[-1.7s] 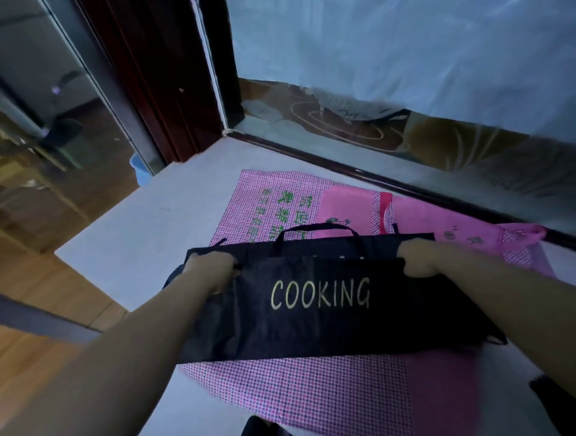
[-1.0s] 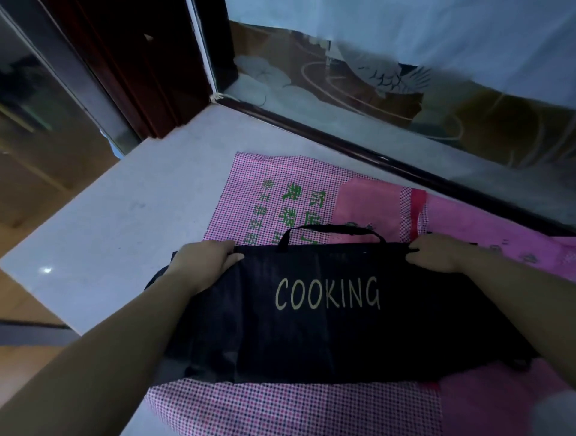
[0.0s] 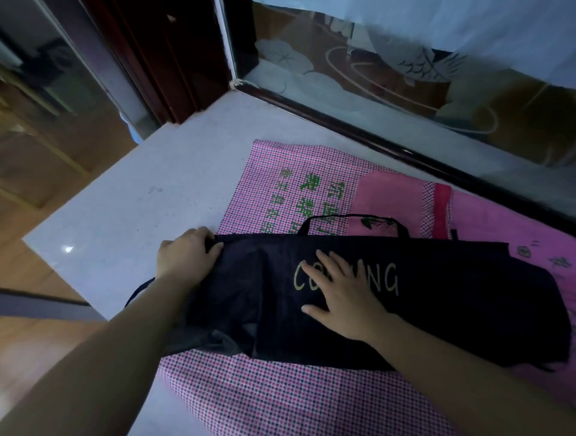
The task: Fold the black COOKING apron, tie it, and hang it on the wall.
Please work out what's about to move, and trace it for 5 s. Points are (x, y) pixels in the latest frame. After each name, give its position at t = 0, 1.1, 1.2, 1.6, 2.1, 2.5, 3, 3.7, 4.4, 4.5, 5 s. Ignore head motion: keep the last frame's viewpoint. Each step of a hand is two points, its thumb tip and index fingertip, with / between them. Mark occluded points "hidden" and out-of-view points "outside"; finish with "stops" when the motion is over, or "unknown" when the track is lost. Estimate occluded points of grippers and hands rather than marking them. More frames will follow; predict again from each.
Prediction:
left hand: (218, 238)/(209, 236) (118, 231)/(114, 208) (156, 236)/(153, 213) (277, 306)/(271, 289) (171, 318)/(170, 315) (179, 299)/(171, 289) (342, 312)/(337, 272) (344, 311)/(341, 270) (346, 312)/(341, 271) (346, 313)/(342, 271) (306, 318)/(292, 283)
right hand: (303, 304)/(304, 262) (298, 314)/(298, 264) (298, 314)/(298, 263) (308, 317)/(310, 266) (314, 317)/(313, 267) (306, 311)/(308, 265) (480, 294)/(491, 277) (568, 257)/(551, 258) (516, 284)/(504, 264) (470, 306)/(456, 271) (470, 307)/(486, 277)

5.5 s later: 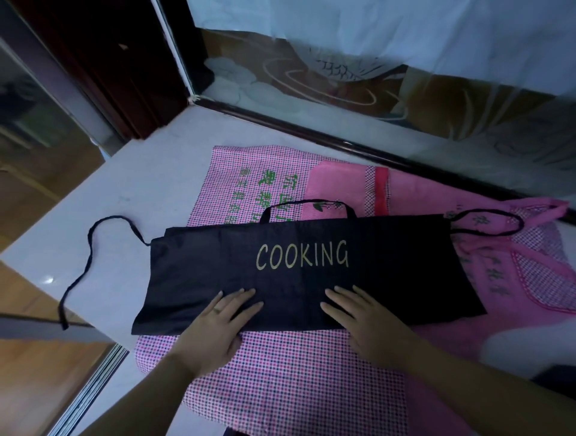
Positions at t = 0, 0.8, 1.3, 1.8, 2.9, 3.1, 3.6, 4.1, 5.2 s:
black COOKING apron: (304, 274) (312, 317) (315, 314) (316, 315) (317, 309) (316, 304) (313, 297) (316, 295) (315, 292)
left hand: (238, 338)/(256, 306) (223, 305)/(216, 303) (223, 296)/(230, 277) (284, 313)/(280, 286) (261, 358)/(270, 323) (251, 329)/(258, 312) (160, 291)/(167, 279) (315, 332)/(310, 287) (291, 329)/(293, 295)
right hand: (353, 332)/(326, 306) (376, 303)/(382, 305) (359, 286)/(375, 293) (406, 264)/(425, 283) (328, 342)/(314, 327) (343, 321)/(329, 317) (338, 286)/(358, 292) (341, 280)/(368, 286) (338, 299)/(323, 290)

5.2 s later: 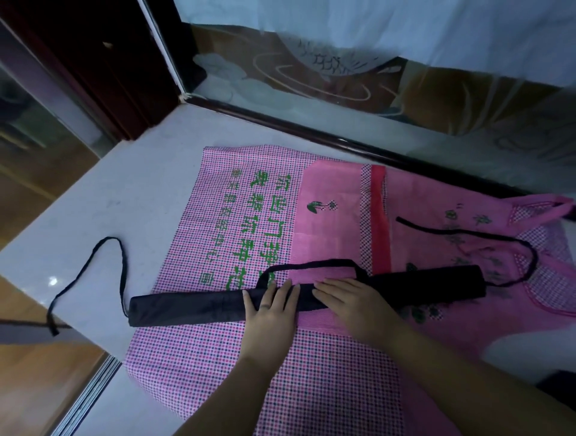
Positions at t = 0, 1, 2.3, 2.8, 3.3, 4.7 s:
black COOKING apron: (309, 297) (345, 53) hidden hidden hidden hidden

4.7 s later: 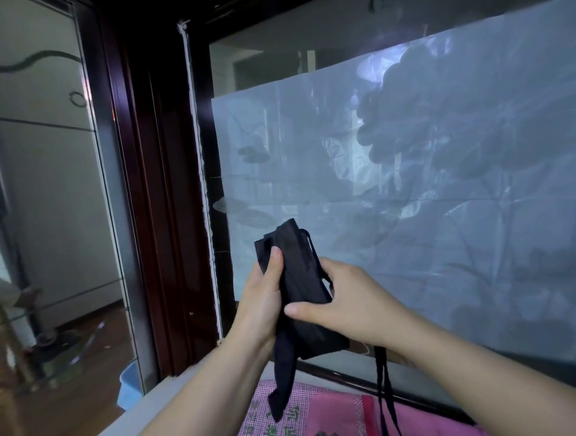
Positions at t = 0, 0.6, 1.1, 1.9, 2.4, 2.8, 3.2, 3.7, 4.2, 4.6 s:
black COOKING apron: (301, 288) (328, 337) (292, 285) (285, 276) (288, 285) (284, 298) (328, 343) (304, 279) (293, 273) (299, 291)
left hand: (279, 241)/(300, 244) (336, 341)/(328, 298) (303, 280)/(295, 284) (297, 271)/(289, 276) (300, 290)/(293, 287) (299, 294)/(274, 296) (343, 330)/(312, 311) (302, 278)/(292, 278) (286, 264)/(280, 273) (298, 279)/(288, 280)
right hand: (283, 303)/(290, 285) (315, 328)/(333, 312) (337, 263)/(339, 269) (302, 312)/(301, 337) (305, 303)/(299, 309) (286, 322)/(300, 321) (306, 291)/(340, 285) (329, 290)/(337, 312) (311, 294)/(332, 314) (314, 309)/(335, 312)

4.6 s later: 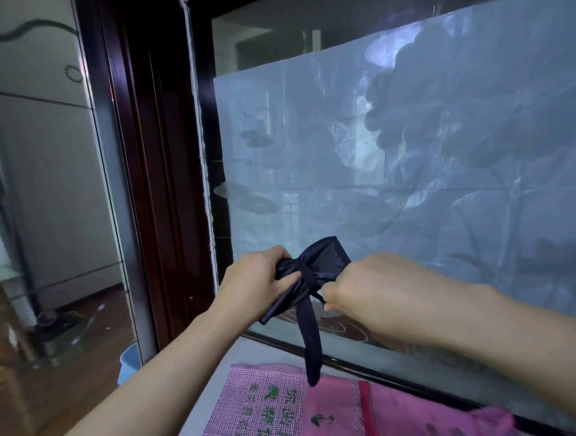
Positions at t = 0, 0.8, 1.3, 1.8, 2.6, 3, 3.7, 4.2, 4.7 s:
black COOKING apron: (304, 277) (322, 310) (316, 268) (321, 278) (320, 265) (317, 264) (317, 257) (309, 257) (312, 261)
left hand: (303, 265)/(292, 266) (311, 287)/(314, 287) (293, 252)/(283, 218) (318, 290)/(315, 247) (312, 280)/(308, 264) (311, 266)/(304, 256) (311, 260)/(299, 251) (314, 258)/(298, 249) (308, 267)/(301, 252)
right hand: (321, 295)/(341, 298) (317, 292)/(356, 315) (307, 260)/(318, 293) (326, 259)/(353, 282) (329, 259)/(332, 269) (324, 280)/(319, 279) (336, 253)/(332, 254) (312, 254)/(316, 249) (324, 261)/(315, 265)

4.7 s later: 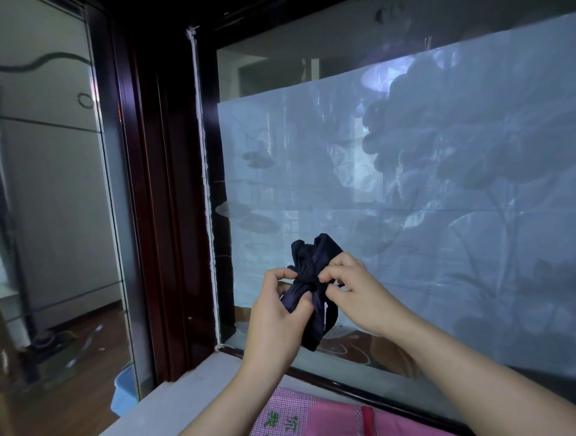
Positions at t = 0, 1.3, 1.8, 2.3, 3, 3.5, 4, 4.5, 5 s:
black COOKING apron: (312, 284) (324, 266) (331, 273) (337, 267) (365, 265) (359, 281) (317, 261) (310, 250) (461, 230)
left hand: (309, 290)/(302, 276) (321, 270)/(327, 278) (315, 286)/(334, 294) (342, 268)/(325, 278) (338, 267)/(341, 271) (317, 277)/(318, 286) (320, 254)/(316, 252) (308, 240)/(318, 242) (467, 212)/(477, 212)
right hand: (324, 283)/(316, 288) (323, 269)/(320, 270) (334, 266)/(327, 267) (340, 268)/(336, 263) (343, 259)/(335, 254) (339, 274)/(335, 261) (313, 240)/(300, 260) (337, 255)/(342, 268) (531, 191)/(551, 211)

